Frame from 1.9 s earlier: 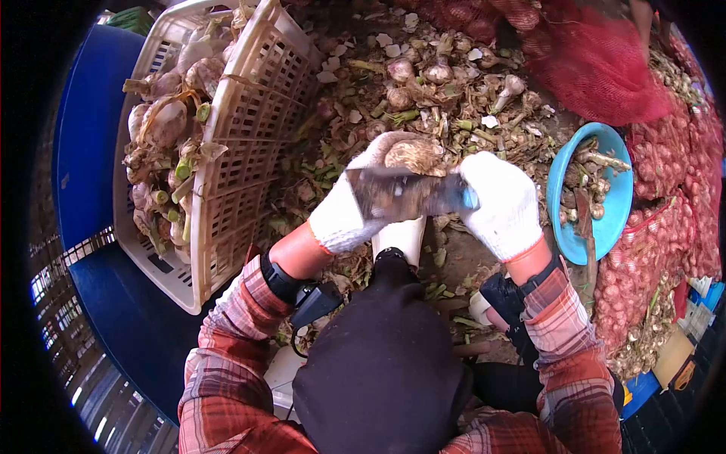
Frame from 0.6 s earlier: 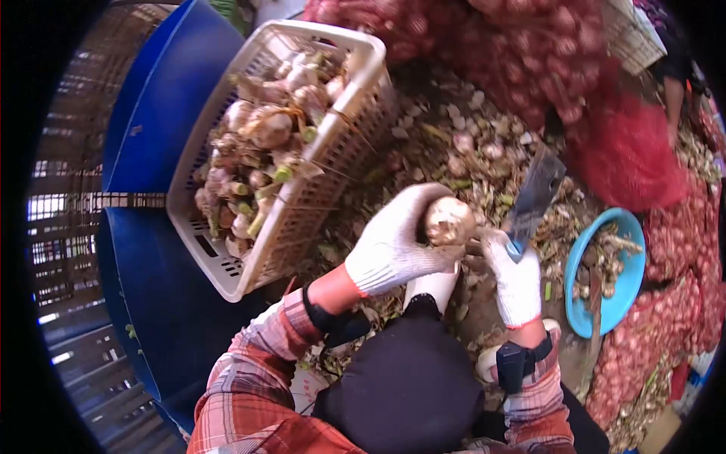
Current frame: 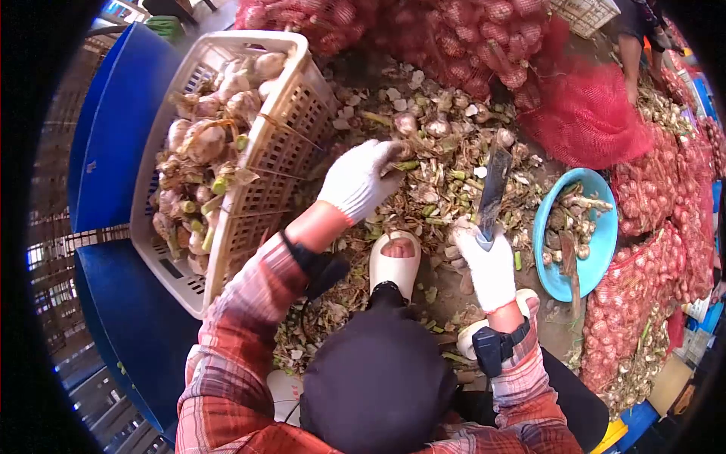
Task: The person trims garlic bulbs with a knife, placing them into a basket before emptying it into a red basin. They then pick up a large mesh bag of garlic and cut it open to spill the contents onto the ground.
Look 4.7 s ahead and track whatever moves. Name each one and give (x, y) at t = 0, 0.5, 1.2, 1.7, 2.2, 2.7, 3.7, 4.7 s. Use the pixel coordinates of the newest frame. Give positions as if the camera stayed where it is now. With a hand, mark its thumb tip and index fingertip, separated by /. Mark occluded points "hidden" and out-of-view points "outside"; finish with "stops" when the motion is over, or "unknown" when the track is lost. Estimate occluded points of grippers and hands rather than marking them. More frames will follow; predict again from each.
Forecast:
cleaver knife with blue handle: (493, 193) (492, 163) (407, 221) (397, 224) (410, 223) (435, 171) (462, 206) (430, 188)
garlic bulb: (397, 155) (427, 178) (413, 191) (418, 191) (422, 200) (423, 211) hidden hidden
left hand: (400, 177)/(398, 149) (428, 200)/(423, 155) (415, 230)/(411, 172) (421, 243)/(415, 172) (420, 246)/(415, 186) (426, 246)/(424, 182) (373, 236)/(373, 197) (379, 206)/(358, 170)
right hand: (459, 232)/(465, 237) (449, 206)/(461, 203) (451, 240)/(459, 220) (443, 244)/(449, 226) (448, 241)/(455, 222) (424, 221)/(433, 206) (450, 232)/(464, 229) (434, 225)/(451, 227)

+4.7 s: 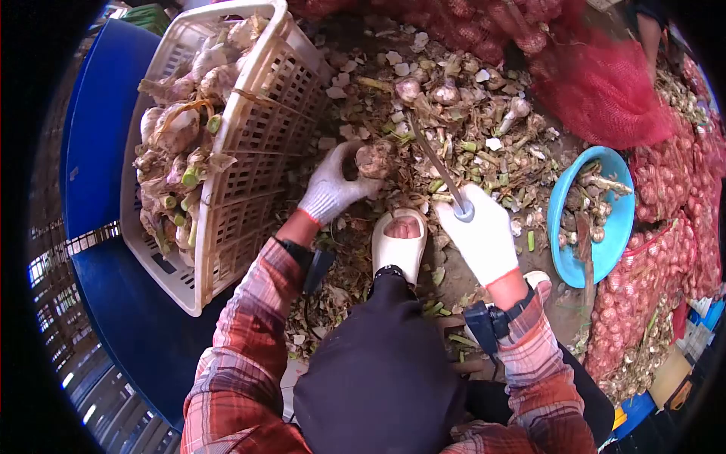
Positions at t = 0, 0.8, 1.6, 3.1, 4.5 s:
cleaver knife with blue handle: (438, 165) (390, 207) (384, 212) (489, 154) (385, 193)
garlic bulb: (375, 160) (405, 179) (400, 181) (289, 156) hidden
garlic bulb: (407, 89) (407, 89) (407, 89) (407, 89) (395, 162)
left hand: (379, 183)/(354, 143) (407, 222)/(415, 205) (409, 231)/(417, 184) (324, 142)/(303, 129) (396, 193)/(402, 170)
right hand: (442, 207)/(462, 209) (439, 231)/(444, 209) (443, 228)/(453, 211) (483, 194)/(492, 195) (438, 220)/(445, 197)

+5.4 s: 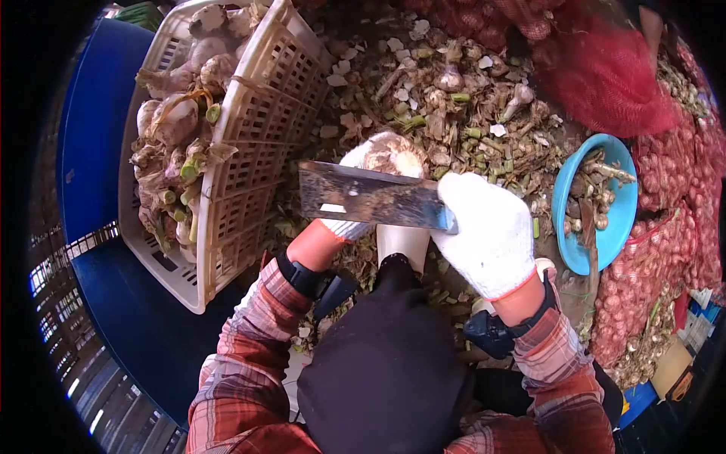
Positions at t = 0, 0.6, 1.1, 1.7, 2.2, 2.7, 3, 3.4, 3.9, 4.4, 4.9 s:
cleaver knife with blue handle: (374, 196) (466, 131) (494, 113) (487, 137) (522, 151) (486, 128) (418, 162) (428, 173) (412, 186) (408, 192) (494, 143)
garlic bulb: (392, 159) (387, 169) (396, 139) (246, 73) hidden hidden hidden hidden hidden hidden hidden
garlic bulb: (450, 79) (450, 79) (450, 79) (450, 79) (464, 74) (423, 112) (431, 138) (438, 147) (419, 150) (420, 158) (404, 170)
left hand: (389, 183)/(393, 149) (402, 178)/(409, 166) (418, 156)/(420, 134) (269, 78)/(244, 17) (452, 85)/(466, 73) (431, 132)/(422, 85) (420, 182)/(427, 161) (438, 196)/(431, 159) (432, 183)/(419, 130) (442, 215)/(419, 137) (431, 205)/(434, 179)
right hand: (445, 212)/(450, 192) (459, 188)/(475, 177) (458, 164)/(459, 167) (487, 180)/(504, 190) (508, 188)/(524, 198) (494, 163)/(512, 165) (471, 189)/(477, 164) (474, 201)/(485, 179) (473, 203)/(480, 187) (467, 208)/(474, 185) (501, 180)/(513, 177)

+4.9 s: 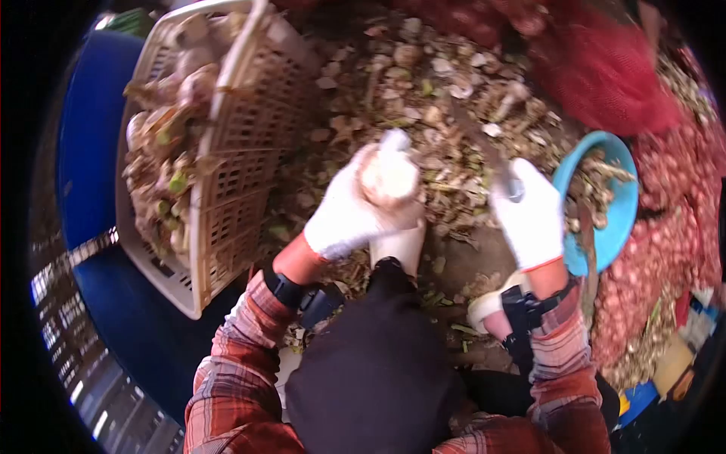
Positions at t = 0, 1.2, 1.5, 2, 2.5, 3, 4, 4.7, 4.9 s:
cleaver knife with blue handle: (483, 145) (473, 161) (476, 155) (501, 177) (502, 141) (425, 171) (488, 155) (473, 165) (456, 115)
garlic bulb: (389, 177) (244, 96) hidden hidden hidden hidden hidden hidden hidden
garlic bulb: (432, 115) (432, 115) (432, 115) (441, 118) (440, 188) (414, 150) (427, 183) (422, 178) (443, 169)
left hand: (417, 212)/(420, 184) (260, 104)/(248, 44) (360, 126)/(372, 80) (439, 129)/(446, 106) (440, 200)/(444, 153) (440, 191)/(429, 142) (444, 212)/(429, 154) (425, 208)/(420, 166) (423, 197)/(410, 127)
right hand: (492, 184)/(504, 181) (465, 191)/(480, 194) (466, 196)/(484, 203) (497, 212)/(512, 221) (460, 187)/(465, 188) (471, 200)/(483, 181) (509, 195)/(512, 188) (451, 202)/(472, 186) (443, 184)/(458, 173)

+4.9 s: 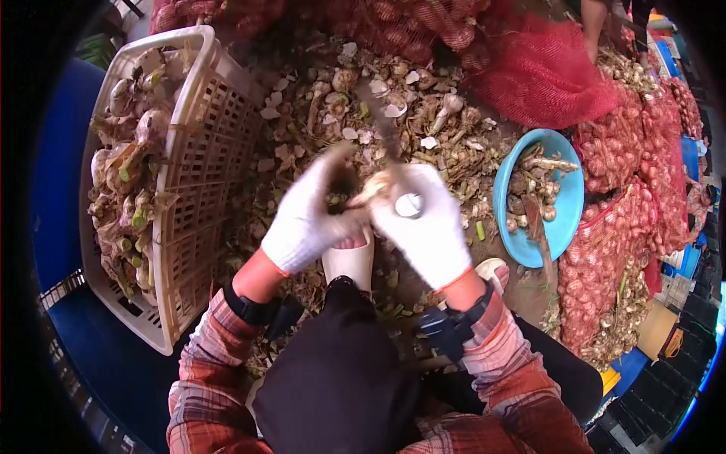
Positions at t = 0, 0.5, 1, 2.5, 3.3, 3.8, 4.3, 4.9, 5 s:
cleaver knife with blue handle: (385, 134) (340, 174) (444, 151) (418, 135) (369, 192) (311, 223) (317, 160) (330, 177) (379, 180)
garlic bulb: (378, 185) (325, 182) (166, 82) hidden hidden hidden hidden hidden hidden
garlic bulb: hidden hidden hidden (363, 149) (344, 187) (326, 187) (346, 204) (304, 206) (239, 237)
left hand: (363, 214)/(345, 150) (345, 186)/(347, 168) (179, 92)/(174, 51) (380, 167)/(370, 135) (366, 223)/(352, 174) (341, 219)/(330, 177) (359, 233)/(352, 189) (307, 222)/(309, 195) (243, 229)/(239, 204)
right hand: (378, 199)/(392, 187) (385, 203)/(398, 188) (433, 194)/(449, 200) (414, 176)/(428, 166) (416, 205)/(423, 199) (367, 234)/(368, 212) (349, 212)/(363, 186) (372, 213)/(385, 205) (393, 209)/(405, 208)

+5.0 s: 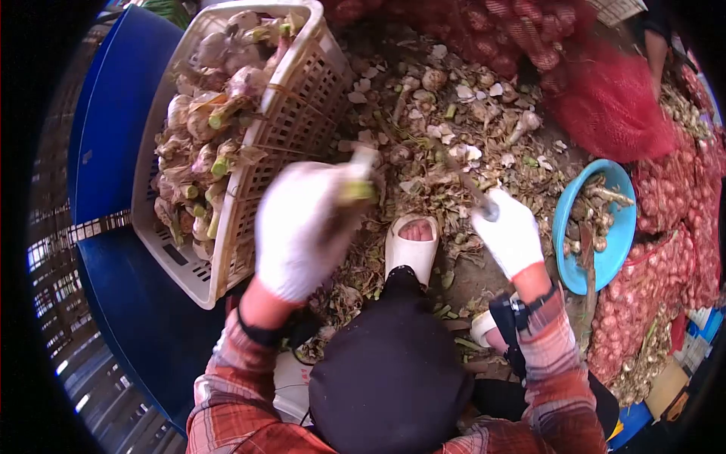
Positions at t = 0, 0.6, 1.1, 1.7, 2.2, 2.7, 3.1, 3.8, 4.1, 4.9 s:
cleaver knife with blue handle: (465, 179) (492, 175) (412, 194) (481, 183) (459, 154) (446, 160) (473, 168) (474, 173) (475, 175) (549, 185)
garlic bulb: hidden (389, 135) (417, 169) (416, 200) (441, 196) (393, 170) (323, 181) hidden hidden hidden
bunch of dry garlic husks: hidden hidden hidden hidden hidden hidden hidden (386, 249) (133, 139) hidden
garlic bulb with long stalk: (410, 84) (410, 84) (410, 84) (410, 84) (410, 84) (410, 84) (410, 84) (410, 84) (410, 84) (445, 76)
left hand: (341, 196)/(346, 170) (389, 163)/(400, 135) (425, 203)/(415, 158) (437, 220)/(430, 182) (436, 224)/(433, 171) (411, 169)/(414, 160) (334, 188)/(340, 161) (374, 223)/(398, 200) (146, 141)/(110, 93) (431, 89)/(427, 77)
right hand: (474, 209)/(484, 210) (480, 216)/(492, 219) (452, 219)/(462, 200) (490, 210)/(497, 208) (440, 201)/(451, 191) (458, 193)/(476, 197) (471, 206)/(484, 212) (434, 211)/(446, 201) (467, 219)/(479, 216) (519, 207)/(522, 213)

